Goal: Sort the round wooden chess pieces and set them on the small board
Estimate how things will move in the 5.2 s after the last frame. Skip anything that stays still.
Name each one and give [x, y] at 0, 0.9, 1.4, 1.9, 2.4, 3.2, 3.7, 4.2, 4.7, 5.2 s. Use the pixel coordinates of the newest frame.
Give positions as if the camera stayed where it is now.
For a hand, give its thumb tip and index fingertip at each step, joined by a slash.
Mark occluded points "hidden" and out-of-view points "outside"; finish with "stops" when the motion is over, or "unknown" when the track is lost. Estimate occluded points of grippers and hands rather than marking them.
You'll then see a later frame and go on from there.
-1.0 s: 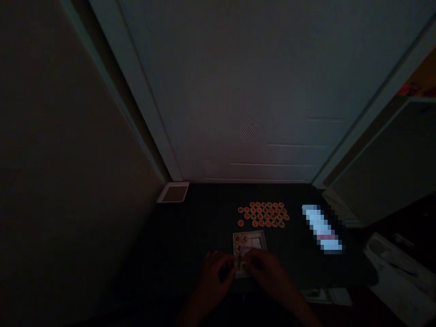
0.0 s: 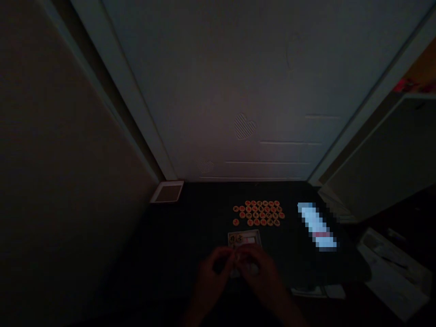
round wooden chess piece: [236, 257] [234, 269] stops
left hand: [234, 256]/[235, 254] [226, 270]/[233, 264] [227, 270]/[232, 265] [226, 270]/[230, 264] [231, 262]/[230, 248] [232, 253]/[226, 235] [233, 242]/[228, 230] [232, 240]/[230, 233] [231, 236]/[228, 234] [230, 237]/[229, 233]
right hand: [238, 262]/[235, 255] [239, 271]/[236, 271] [241, 273]/[236, 273] [243, 267]/[238, 270] [265, 253]/[263, 247] [264, 255]/[261, 252] stops

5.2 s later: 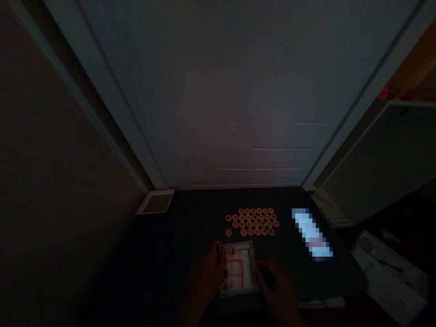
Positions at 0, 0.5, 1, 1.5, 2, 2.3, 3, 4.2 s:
left hand: [223, 250]/[222, 246] [215, 251]/[218, 247] [214, 251]/[218, 259] [213, 250]/[215, 251] [221, 236]/[221, 236] [234, 217]/[234, 219] [250, 206]/[250, 208] [255, 210]/[255, 210]
right hand: [257, 270]/[254, 266] [269, 261]/[265, 257] [279, 237]/[278, 234] [280, 238]/[278, 233] [280, 238]/[277, 232] [279, 239]/[276, 234] stops

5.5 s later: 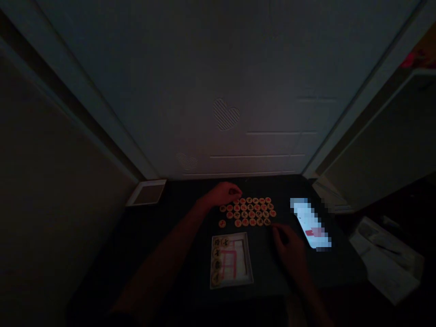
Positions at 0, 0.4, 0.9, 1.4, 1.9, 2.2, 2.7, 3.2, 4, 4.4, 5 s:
round wooden chess piece: [251, 207] [251, 207] [250, 205] [250, 204] [250, 202] [248, 201] [235, 210] [239, 236] [234, 234] [233, 239] [244, 242]
left hand: [241, 197]/[242, 196] [247, 207]/[248, 205] [250, 209]/[252, 209] [251, 208]/[251, 208] [251, 207]/[252, 203] [247, 206]/[249, 199] [238, 216]/[240, 206] [237, 244]/[242, 232] [232, 232]/[237, 229] [227, 240]/[232, 238] [219, 253]/[218, 236]
right hand: [275, 230]/[272, 227] [275, 230]/[272, 227] [275, 230]/[272, 226] [275, 229]/[272, 225] [275, 231]/[270, 226] [264, 239]/[255, 226] [264, 238]/[257, 225] [241, 239]/[243, 235] [236, 242]/[233, 233] [235, 244]/[233, 238] [245, 240]/[246, 240]

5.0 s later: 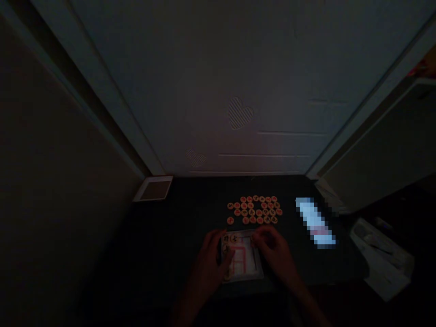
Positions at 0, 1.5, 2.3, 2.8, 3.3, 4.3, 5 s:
round wooden chess piece: [254, 238] [248, 248] [254, 246] [257, 240] [243, 240] stops
left hand: [229, 248]/[227, 232] [245, 252]/[249, 250] [227, 251]/[223, 236] [227, 249]/[222, 235] [225, 246]/[221, 234] [232, 244]/[237, 238] [234, 243]/[238, 237]
right hand: [256, 236]/[255, 236] [252, 262]/[246, 250] [256, 250]/[254, 247] [258, 242]/[257, 241] [245, 238]/[245, 239] [246, 245]/[245, 244] [246, 244]/[241, 239]

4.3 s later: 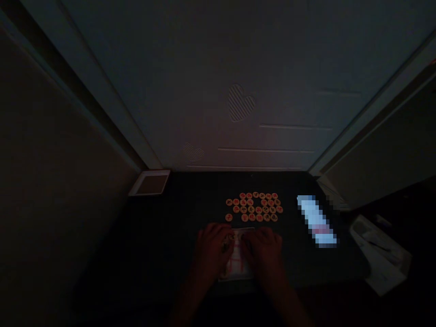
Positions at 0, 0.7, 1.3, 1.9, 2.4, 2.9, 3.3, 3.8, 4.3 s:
left hand: [231, 241]/[235, 236] [233, 241]/[237, 234] [240, 242]/[244, 235] [233, 228]/[236, 224] [229, 199]/[229, 199] [229, 205]/[230, 198] [230, 204]/[231, 199] [230, 204]/[232, 200] [230, 216]/[230, 215]
right hand: [245, 243]/[244, 242] [244, 242]/[240, 237] [257, 240]/[253, 233] [272, 237]/[269, 233] [281, 235]/[278, 230] stops

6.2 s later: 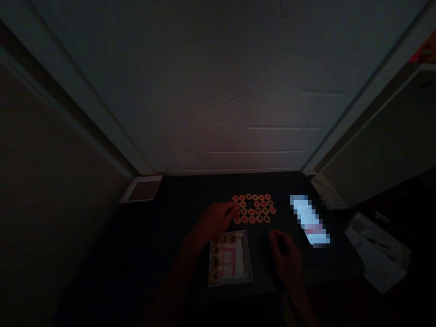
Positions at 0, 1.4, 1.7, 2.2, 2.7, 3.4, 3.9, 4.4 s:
left hand: [238, 209]/[242, 214] [229, 200]/[230, 202] [232, 203]/[234, 203] [237, 202]/[239, 203] [251, 208]/[253, 208] [248, 190]/[251, 190] [253, 187]/[251, 190] [248, 189]/[247, 189]
right hand: [272, 237]/[271, 234] [272, 237]/[273, 246] [271, 237]/[271, 245] [270, 234]/[270, 236] [265, 232]/[261, 228] [269, 231]/[265, 228] [281, 229]/[267, 237] [280, 230]/[267, 231]

